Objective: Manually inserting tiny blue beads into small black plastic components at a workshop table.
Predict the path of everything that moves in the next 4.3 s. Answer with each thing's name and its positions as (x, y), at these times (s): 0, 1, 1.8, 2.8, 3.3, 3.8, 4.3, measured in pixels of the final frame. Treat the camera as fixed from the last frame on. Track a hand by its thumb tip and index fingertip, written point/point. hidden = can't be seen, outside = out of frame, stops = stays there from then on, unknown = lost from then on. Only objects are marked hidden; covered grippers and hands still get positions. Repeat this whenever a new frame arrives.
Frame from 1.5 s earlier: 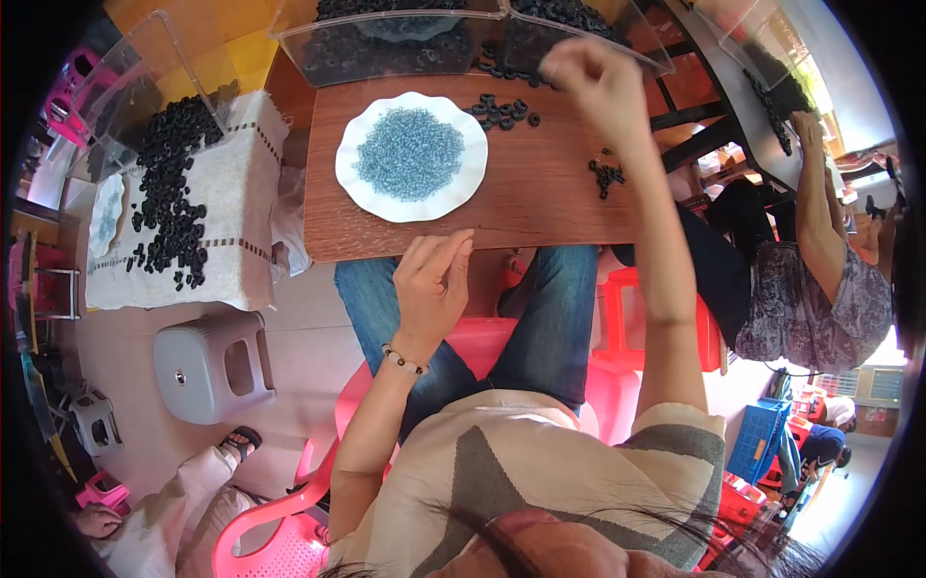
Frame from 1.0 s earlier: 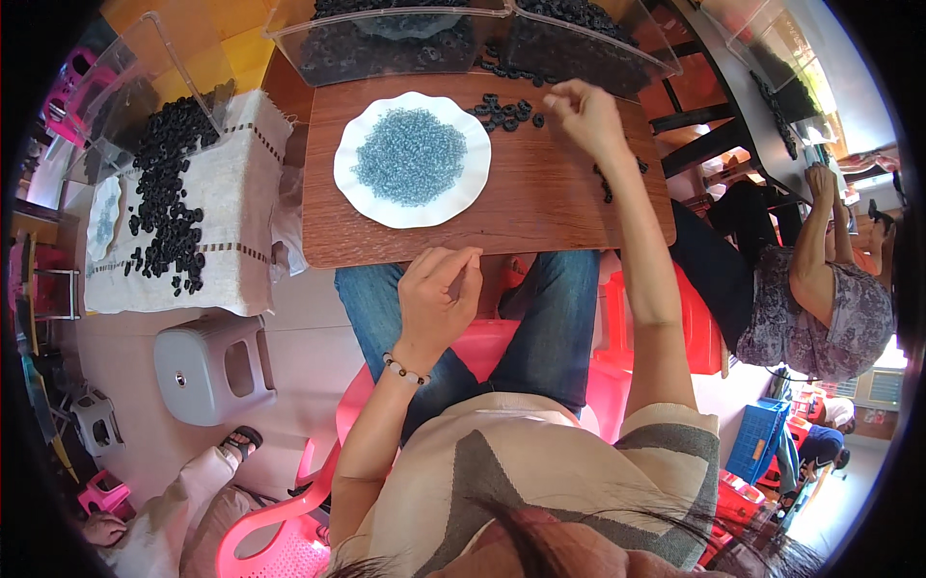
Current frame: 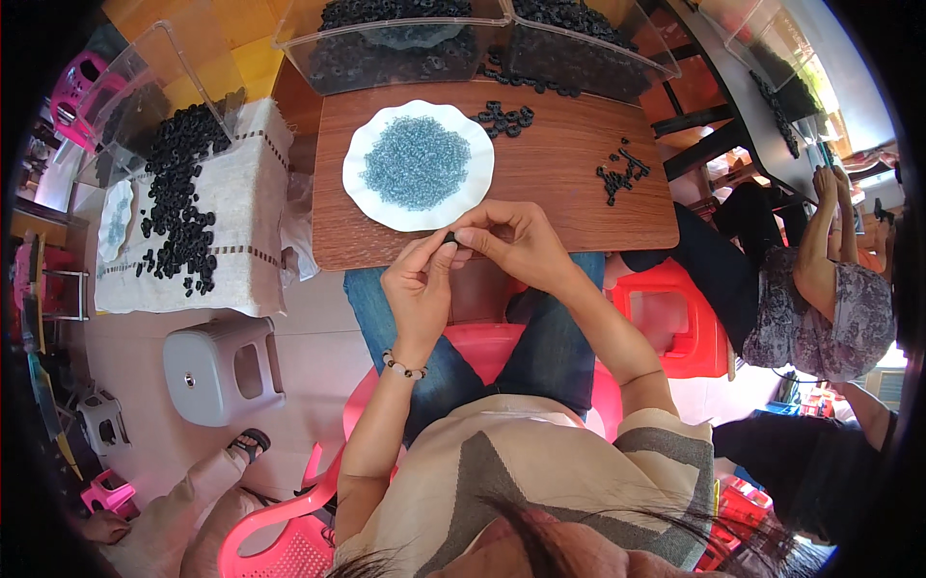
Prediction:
black plastic ring: (450, 237) (446, 232) (428, 238) (435, 231) (445, 240) (464, 242) (464, 242)
tiny blue bead: hidden hidden (446, 173) (444, 225) hidden hidden hidden
left hand: (451, 246)/(448, 222) (454, 242)/(451, 215) (444, 237)/(439, 225) (429, 236)/(437, 214) (444, 242)/(455, 222) (460, 248)/(466, 230) (467, 253)/(467, 230)
right hand: (460, 236)/(454, 231) (504, 180)/(500, 172) (456, 179)/(454, 167) (455, 224)/(453, 213) (461, 250)/(454, 232) (500, 175)/(495, 167) (491, 147)/(486, 139)

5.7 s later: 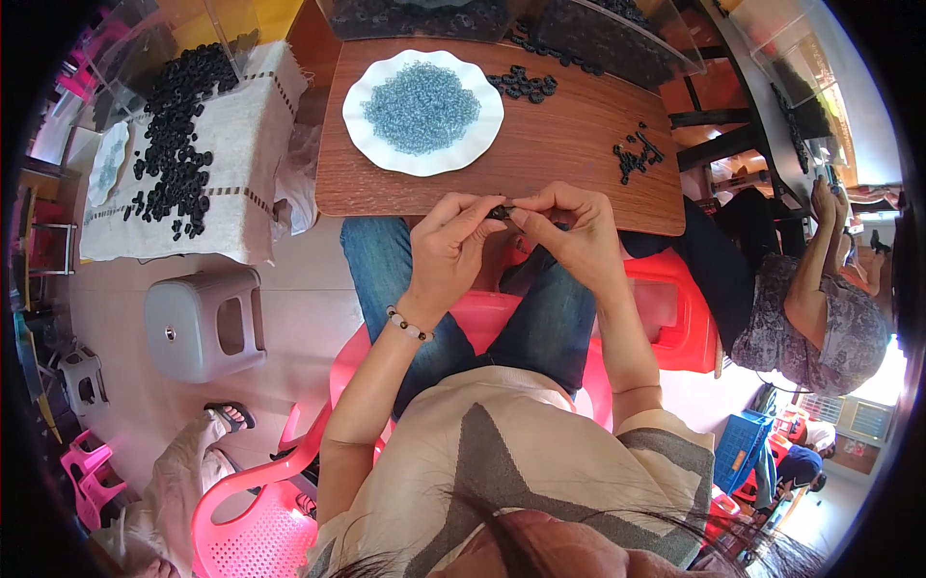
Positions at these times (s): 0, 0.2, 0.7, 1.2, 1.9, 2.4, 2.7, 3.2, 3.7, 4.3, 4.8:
black plastic ring: (496, 214) (504, 222) (516, 229) (523, 231) (529, 243) (522, 232) (522, 234) (525, 234) (534, 243) (514, 225) (515, 211)
black plastic ring: (505, 211) (511, 219) (522, 226) (530, 231) hidden hidden hidden hidden hidden hidden hidden
left hand: (492, 221)/(501, 196) (496, 228)/(509, 207) (503, 239)/(516, 216) (507, 240)/(522, 217) (517, 251)/(527, 227) (500, 243)/(519, 218) (505, 249)/(520, 220) (509, 249)/(523, 222) (517, 250)/(531, 231) (514, 243)/(509, 216) (513, 234)/(503, 209)
right hand: (519, 213)/(517, 207) (520, 225)/(518, 220) (531, 227)/(532, 221) (538, 230)/(514, 218) (543, 239)/(515, 233) (537, 233)/(521, 225) (537, 229)/(532, 229) (539, 230)/(530, 221) (549, 238)/(511, 231) (544, 208)/(506, 209) (521, 193)/(521, 189)

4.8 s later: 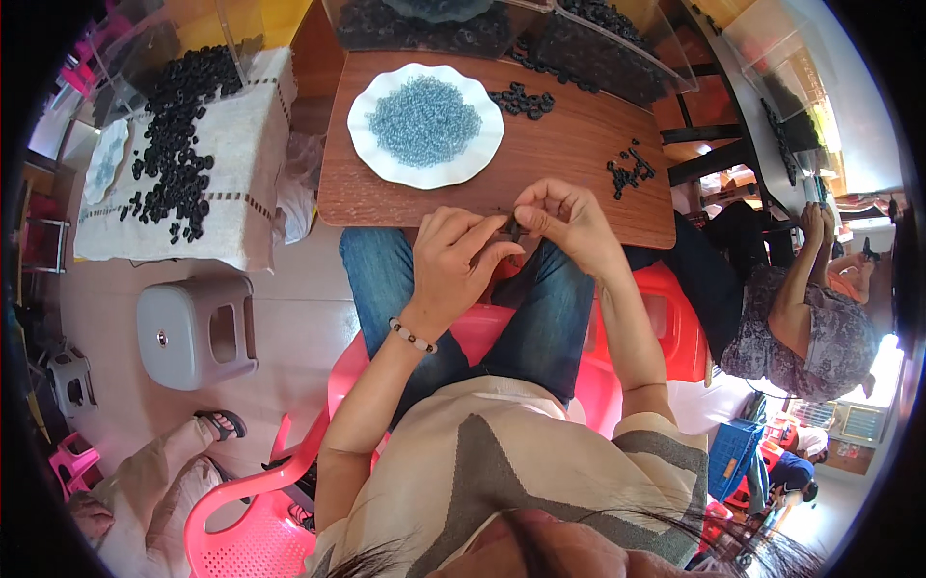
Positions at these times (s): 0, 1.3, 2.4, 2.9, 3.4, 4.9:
handful of black plastic rings: hidden hidden hidden hidden outside (535, 142)
left hand: (512, 247)/(502, 223) (499, 244)/(499, 234) (510, 245)/(503, 242) (510, 246)/(506, 237) (504, 249)/(499, 244) (497, 241)/(496, 233)
right hand: (520, 208)/(519, 204) (431, 22)/(416, 23) (426, 31)/(420, 36) (426, 44)/(450, 49) outside/(453, 6) (569, 105)/(561, 96)

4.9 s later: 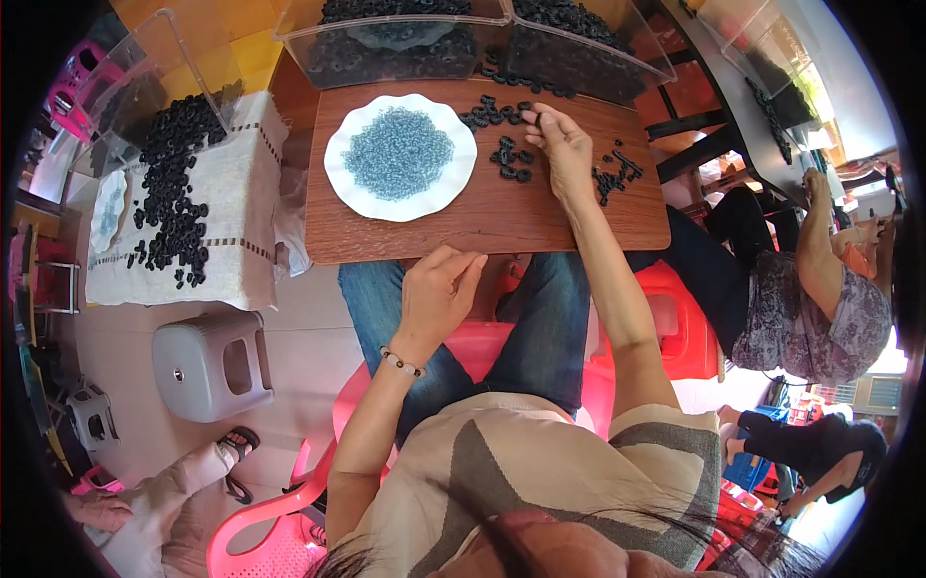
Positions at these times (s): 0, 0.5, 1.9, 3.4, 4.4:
black plastic ring: (537, 120) (470, 246) (454, 242) (466, 247) (479, 255)
left hand: (479, 263)/(477, 256) (467, 250)/(471, 232) (455, 249)/(452, 225) (473, 254)/(471, 237) (476, 261)/(482, 237)
right hand: (540, 115)/(532, 107) (475, 253)/(459, 228) (466, 228)/(462, 229) (518, 156)/(518, 147) (502, 257)/(496, 245)

